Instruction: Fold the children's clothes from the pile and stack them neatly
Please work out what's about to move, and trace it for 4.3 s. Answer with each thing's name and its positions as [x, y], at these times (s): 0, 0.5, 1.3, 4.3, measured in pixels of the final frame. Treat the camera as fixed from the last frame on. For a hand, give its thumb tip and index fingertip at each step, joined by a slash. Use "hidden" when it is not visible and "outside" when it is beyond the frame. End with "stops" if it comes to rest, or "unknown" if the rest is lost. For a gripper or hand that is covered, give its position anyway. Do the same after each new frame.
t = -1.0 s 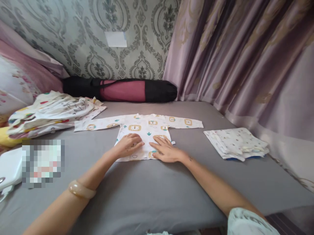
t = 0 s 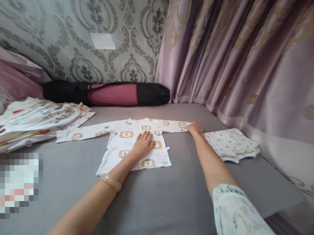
left hand: [154, 142]/[153, 135] [154, 142]/[153, 135] [156, 126]/[158, 126] unknown

